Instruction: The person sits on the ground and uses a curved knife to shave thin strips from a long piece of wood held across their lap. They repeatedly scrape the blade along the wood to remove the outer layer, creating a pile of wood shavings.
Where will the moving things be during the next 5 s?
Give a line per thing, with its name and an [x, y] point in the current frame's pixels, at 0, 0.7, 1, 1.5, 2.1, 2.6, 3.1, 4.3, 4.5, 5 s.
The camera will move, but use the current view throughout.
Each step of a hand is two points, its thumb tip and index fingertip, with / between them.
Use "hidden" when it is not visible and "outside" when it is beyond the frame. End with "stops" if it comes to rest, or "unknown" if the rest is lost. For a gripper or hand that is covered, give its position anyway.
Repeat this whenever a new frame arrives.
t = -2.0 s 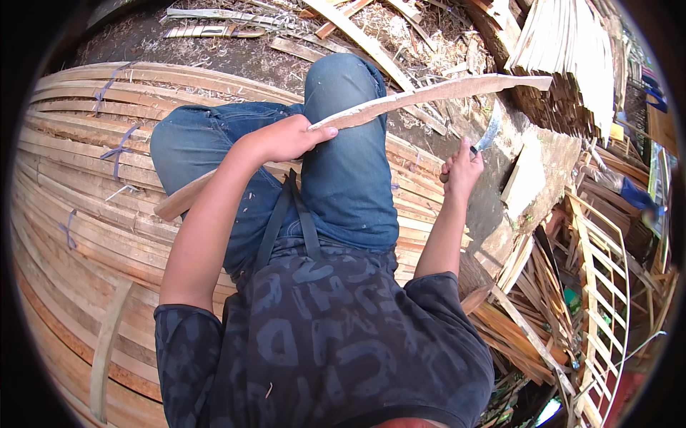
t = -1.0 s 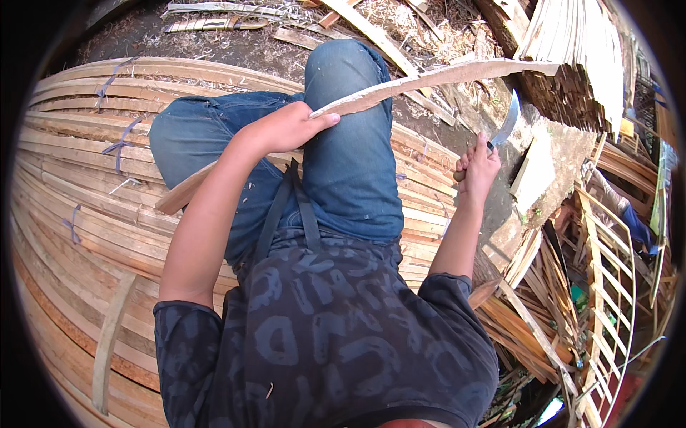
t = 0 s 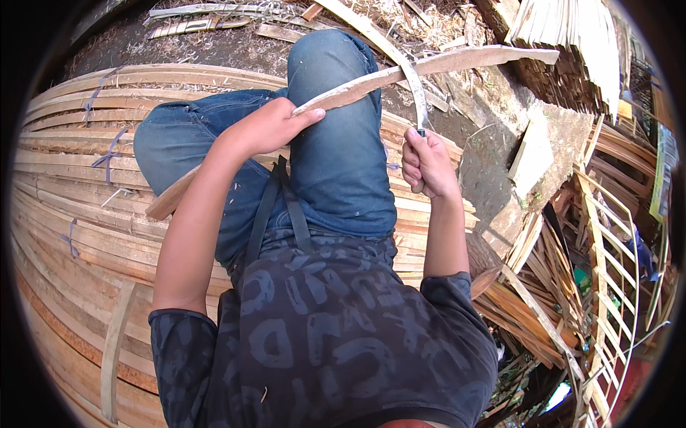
long wooden strip: [337, 97] [335, 97] [333, 97] [325, 110] [327, 113] [329, 113] [330, 112] [331, 113] [332, 116] [328, 122]
curved knife: [421, 113] [441, 113] [529, 141] [448, 118] [375, 107] [406, 94] [413, 90] [406, 76] [403, 77] [526, 69]
left hand: [322, 113]/[285, 136] [323, 113]/[285, 139] [317, 115]/[280, 140] [303, 133]/[270, 157] [300, 149]/[279, 165] [300, 145]/[280, 162] [304, 146]/[282, 167] [311, 145]/[284, 175] [312, 149]/[286, 179] [308, 159]/[282, 193]
right hand: [410, 129]/[413, 145] [425, 129]/[428, 145] [511, 133]/[503, 145] [420, 132]/[427, 133] [372, 124]/[387, 134] [398, 106]/[416, 118] [405, 98]/[425, 114] [395, 85]/[428, 103] [391, 88]/[420, 105] [516, 77]/[516, 103]

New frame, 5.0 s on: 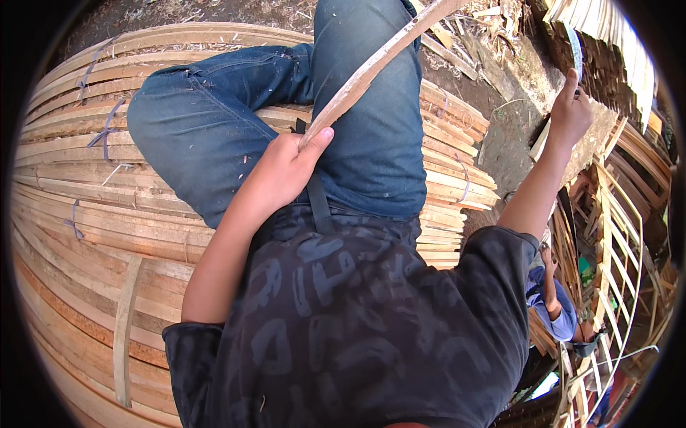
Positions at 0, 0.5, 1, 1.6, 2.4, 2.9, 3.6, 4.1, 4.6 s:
long wooden strip: [355, 87] [367, 78] [354, 90] [354, 80] [375, 65] [369, 65] [372, 73] [385, 81] [389, 79]
curved knife: [577, 60] [446, 38] [545, 89] [570, 68] [551, 34] [449, 27] [481, 19] [445, 65] [482, 51]
left hand: [330, 129]/[298, 167] [343, 122]/[308, 156] [330, 133]/[300, 165] [330, 125]/[304, 157] [348, 109]/[321, 142] [344, 108]/[317, 139] [348, 116]/[319, 146] [345, 126]/[326, 133] [349, 125]/[329, 132]
right hand: [566, 67]/[561, 92] [433, 52]/[469, 69] [539, 97]/[531, 113] [563, 77]/[558, 101] [542, 44]/[532, 68] [442, 40]/[469, 60] [469, 26]/[486, 44] [441, 75]/[463, 95] [477, 62]/[497, 83]

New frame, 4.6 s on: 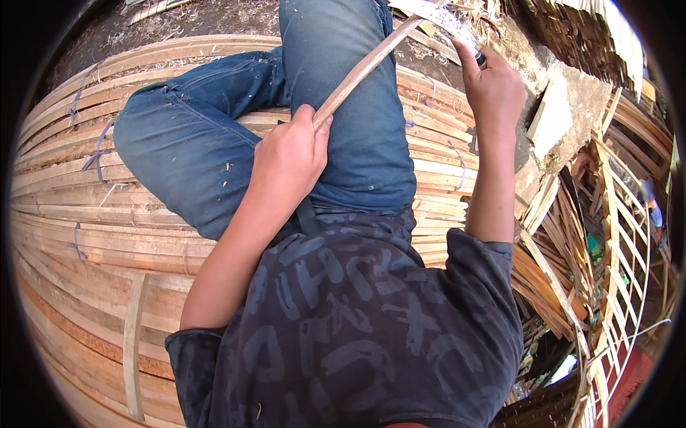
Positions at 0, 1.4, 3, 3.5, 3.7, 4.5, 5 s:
long wooden strip: [361, 70] [365, 78] [368, 83] [364, 73] [360, 77] [363, 76] [360, 81]
curved knife: [458, 30] [440, 57] [548, 77] [488, 28] [545, 44] [524, 29] [479, 56]
left hand: [326, 121]/[307, 130] [341, 126]/[308, 133] [335, 126]/[307, 125] [337, 119]/[308, 123] [332, 123]/[302, 127] [338, 120]/[308, 126] [332, 127]/[305, 130]
right hand: [452, 41]/[479, 62] [436, 70]/[456, 89] [539, 86]/[534, 115] [480, 42]/[501, 65] [544, 57]/[546, 83] [517, 28]/[528, 51] [472, 62]/[494, 89]

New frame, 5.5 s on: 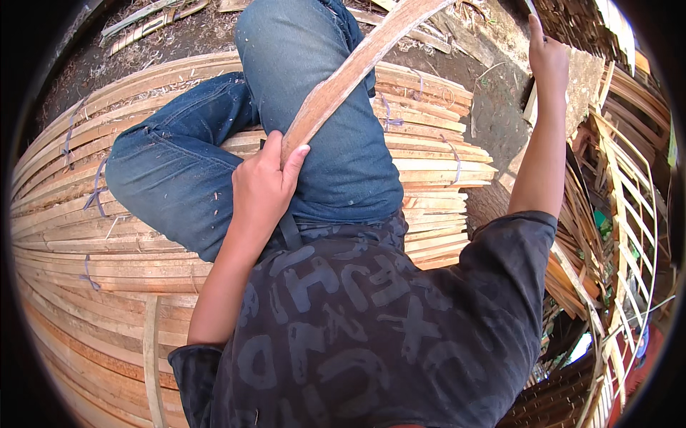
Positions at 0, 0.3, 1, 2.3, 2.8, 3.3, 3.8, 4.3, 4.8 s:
long wooden strip: [327, 96] [335, 94] [312, 93] [312, 89] [323, 95] [320, 91] [326, 93] [324, 84] [327, 87]
curved knife: [532, 10] [529, 42] [382, 85] [397, 48] [495, 57] [462, 6] [413, 83] [421, 53] [429, 59]
left hand: [306, 144]/[281, 150] [312, 143]/[285, 152] [301, 138]/[276, 151] [305, 132]/[280, 143] [309, 139]/[285, 147] [306, 137]/[280, 146] [303, 142]/[292, 163] [302, 133]/[296, 153] [298, 136]/[289, 162]
right hand: [528, 18]/[536, 51] [523, 52]/[526, 88] [373, 102]/[416, 108] [384, 66]/[435, 69] [492, 71]/[501, 106] [456, 20]/[487, 47] [405, 96]/[428, 118] [410, 67]/[450, 75] [420, 74]/[441, 76]

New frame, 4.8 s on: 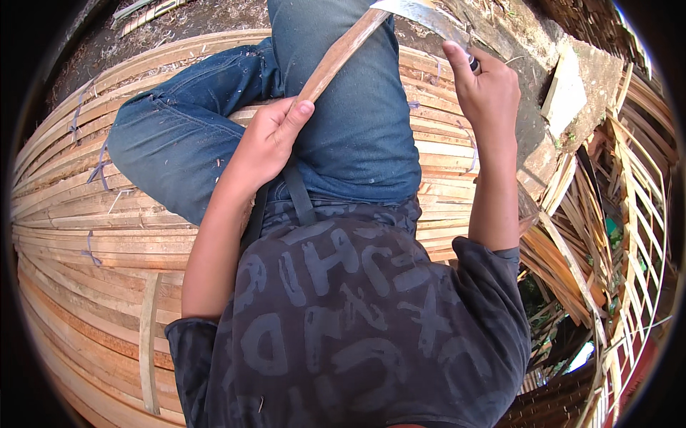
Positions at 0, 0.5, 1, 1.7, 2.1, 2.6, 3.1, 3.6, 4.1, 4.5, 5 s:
long wooden strip: [342, 51] [338, 42] [341, 41] [339, 42] [346, 45] [347, 41] [344, 35] [352, 34] [349, 28] [342, 26] [331, 36]
curved knife: [451, 32] outside outside outside outside outside outside [579, 37] outside [468, 11] [383, 38]
left hand: [308, 99]/[298, 129] [296, 87]/[295, 123] [299, 83]/[295, 123] [297, 80]/[291, 123] [307, 87]/[296, 126] [307, 70]/[298, 118] [304, 74]/[296, 119] [309, 75]/[297, 120] [303, 72]/[296, 116] [294, 67]/[289, 113] [324, 98]/[295, 121]
right hand: [442, 44]/[463, 53] [435, 5]/[471, 21] [435, 7]/[467, 15] outside/[535, 25] [443, 1]/[476, 14] outside/[535, 24] [446, 23]/[459, 22] [548, 22]/[536, 39] [434, 26]/[433, 30] [454, 33]/[446, 46] [382, 69]/[390, 91]

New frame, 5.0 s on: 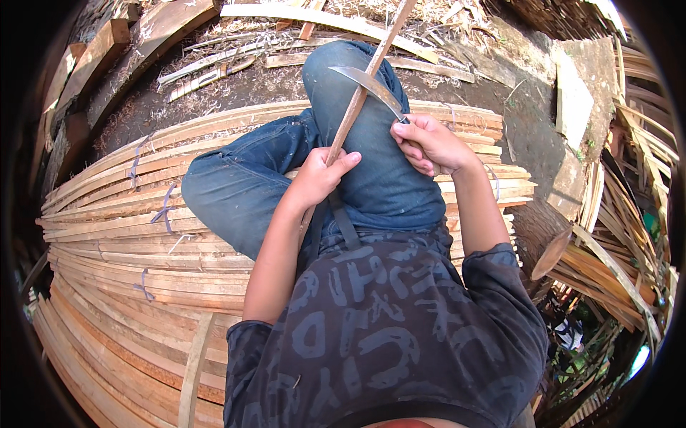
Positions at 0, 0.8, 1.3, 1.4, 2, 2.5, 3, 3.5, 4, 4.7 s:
long wooden strip: [355, 106] [355, 103] [357, 101] [357, 103] [356, 109] [348, 137] stops
curved knife: [390, 102] [405, 77] [506, 56] [440, 65] [496, 69] [400, 110] [403, 122] [432, 97] [453, 60] [408, 105]
left hand: [358, 154]/[339, 174] [357, 152]/[342, 173] [358, 152]/[341, 174] [360, 151]/[342, 171] [341, 163]/[318, 173] [321, 189]/[303, 200] [328, 182]/[311, 194] [330, 181]/[317, 200] [333, 181]/[321, 201] [332, 181]/[323, 199]
right hand: [394, 126]/[404, 141] [402, 109]/[413, 116] [481, 70]/[486, 82] [428, 95]/[436, 101] [477, 93]/[478, 91] [409, 136]/[418, 120] [409, 135]/[428, 137] [433, 110]/[455, 124] [451, 72]/[478, 93] [405, 117]/[445, 119]

